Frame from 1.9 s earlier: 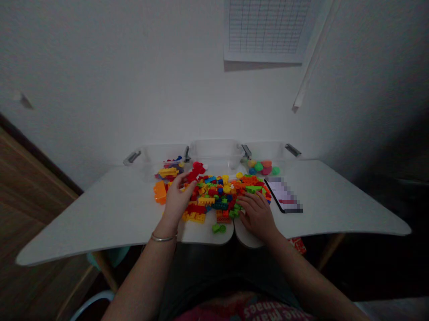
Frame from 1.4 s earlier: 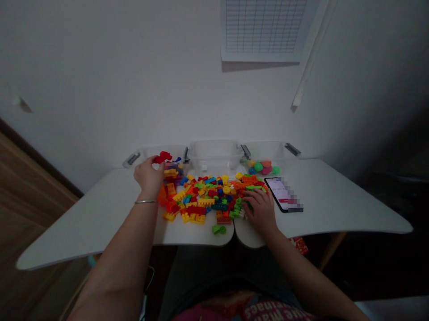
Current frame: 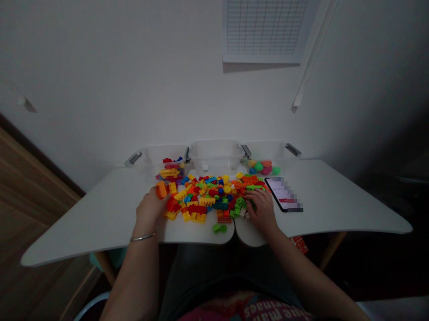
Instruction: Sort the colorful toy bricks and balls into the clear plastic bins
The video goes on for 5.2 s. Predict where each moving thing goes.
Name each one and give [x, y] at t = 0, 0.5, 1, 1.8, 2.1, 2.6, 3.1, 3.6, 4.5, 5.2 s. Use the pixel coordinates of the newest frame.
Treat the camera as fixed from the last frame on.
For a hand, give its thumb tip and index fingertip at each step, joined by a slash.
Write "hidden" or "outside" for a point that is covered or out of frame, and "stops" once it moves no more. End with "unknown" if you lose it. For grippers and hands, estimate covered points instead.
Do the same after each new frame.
large orange block: [162, 190] [167, 177] [192, 142] [209, 164] stops
small yellow toy piece: hidden hidden hidden hidden hidden hidden hidden hidden [217, 174] [172, 155]
left hand: [169, 194]/[158, 188] [167, 184]/[159, 177] [189, 154]/[182, 141] [204, 164]/[208, 156] [207, 175]/[210, 171] [230, 197]/[232, 193] [229, 193]/[228, 191] [226, 187]/[226, 187] [219, 176]/[221, 177] [176, 161]/[180, 160]

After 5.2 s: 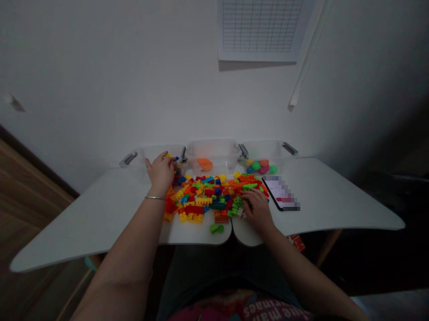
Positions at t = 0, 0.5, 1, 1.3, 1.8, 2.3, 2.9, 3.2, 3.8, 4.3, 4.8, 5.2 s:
round yellow toy piece: [223, 178] [223, 178] [223, 178] [223, 178] [223, 178] [224, 177] [199, 154] [167, 155] [173, 162] [178, 166] stops
left hand: [172, 161]/[176, 160] [179, 167]/[173, 157] [218, 180]/[220, 174] [226, 187]/[225, 182] [228, 187]/[225, 181] [227, 186]/[224, 182] [208, 170]/[204, 159] [186, 164]/[175, 157] [184, 166]/[177, 159] [184, 165]/[177, 156] [172, 187]/[165, 181] [177, 179]/[175, 175]

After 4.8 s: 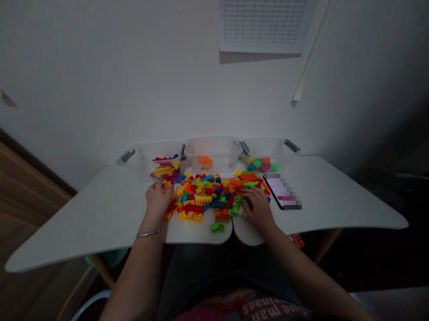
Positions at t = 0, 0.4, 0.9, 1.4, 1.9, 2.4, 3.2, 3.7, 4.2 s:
round yellow toy piece: [238, 173] [238, 173] [235, 171] [235, 170] [233, 169] [222, 188] [186, 162] [174, 159] hidden
left hand: [171, 185]/[164, 179] [176, 177]/[174, 173] [174, 174]/[178, 173] [180, 178]/[184, 178] [179, 178]/[185, 178] [181, 172]/[184, 171] [184, 163]/[178, 161] [178, 159]/[177, 156] [181, 165]/[175, 151]
right hand: [245, 201]/[240, 196] [245, 199]/[240, 194] [238, 173]/[236, 170] [237, 171]/[238, 171] [235, 171]/[237, 172] [225, 192]/[225, 192] [240, 195]/[236, 191] [243, 194]/[238, 193] [244, 194]/[240, 192]

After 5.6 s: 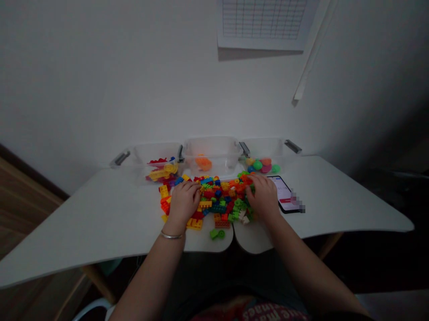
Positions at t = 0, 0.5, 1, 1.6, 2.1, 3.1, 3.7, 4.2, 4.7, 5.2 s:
orange flat toy piece: [249, 181] [248, 178] [240, 174] [228, 199] [228, 197] [162, 154] [159, 163] [157, 170] stops
left hand: [198, 191]/[201, 188] [197, 192]/[201, 190] [197, 191]/[201, 190] [197, 189]/[201, 186] [220, 197]/[220, 188] [160, 164]/[160, 153] [176, 171]/[162, 153] [185, 178]/[182, 164] [225, 211]/[225, 198] [224, 210]/[225, 199]
right hand: [248, 186]/[247, 178] [249, 178]/[247, 172] [247, 175]/[246, 172] [237, 202]/[235, 199] [236, 201]/[235, 199] [240, 202]/[235, 196] [240, 202]/[234, 199] [239, 198]/[236, 192] [241, 199]/[238, 189] [240, 199]/[235, 188]

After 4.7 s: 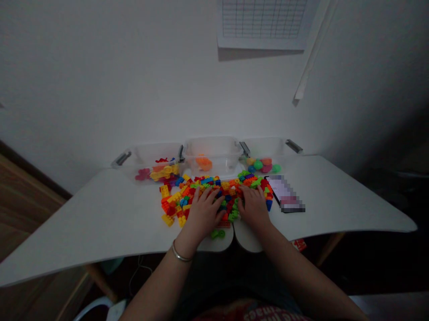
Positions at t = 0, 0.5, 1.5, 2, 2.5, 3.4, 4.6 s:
orange toy figure piece: hidden hidden [233, 180] [231, 183] [207, 172] [171, 160] [167, 165]
left hand: [225, 210]/[226, 197] [225, 209]/[226, 198] [222, 195]/[223, 187] [229, 189]/[228, 187] [208, 180]/[202, 178] [171, 164]/[172, 160] [192, 195]/[194, 193]
right hand: [241, 198]/[238, 188] [241, 198]/[236, 187] [239, 203]/[230, 193] [238, 208]/[226, 195] [239, 205]/[227, 195] [240, 204]/[232, 194] [240, 203]/[232, 196]

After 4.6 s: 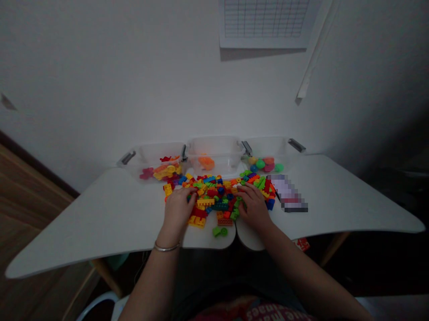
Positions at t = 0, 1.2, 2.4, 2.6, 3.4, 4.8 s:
long yellow brick: [205, 202] [204, 196] [231, 202] [231, 202] [197, 151] [214, 174]
left hand: [195, 194]/[197, 192] [201, 198]/[202, 192] [227, 210]/[229, 197] [226, 206]/[228, 197] [194, 156]/[194, 148] [200, 216]/[204, 208]
right hand: [242, 202]/[234, 195] [242, 202]/[235, 196] [234, 205]/[229, 197] [232, 206]/[230, 198] [242, 202]/[236, 190] [241, 203]/[234, 192]

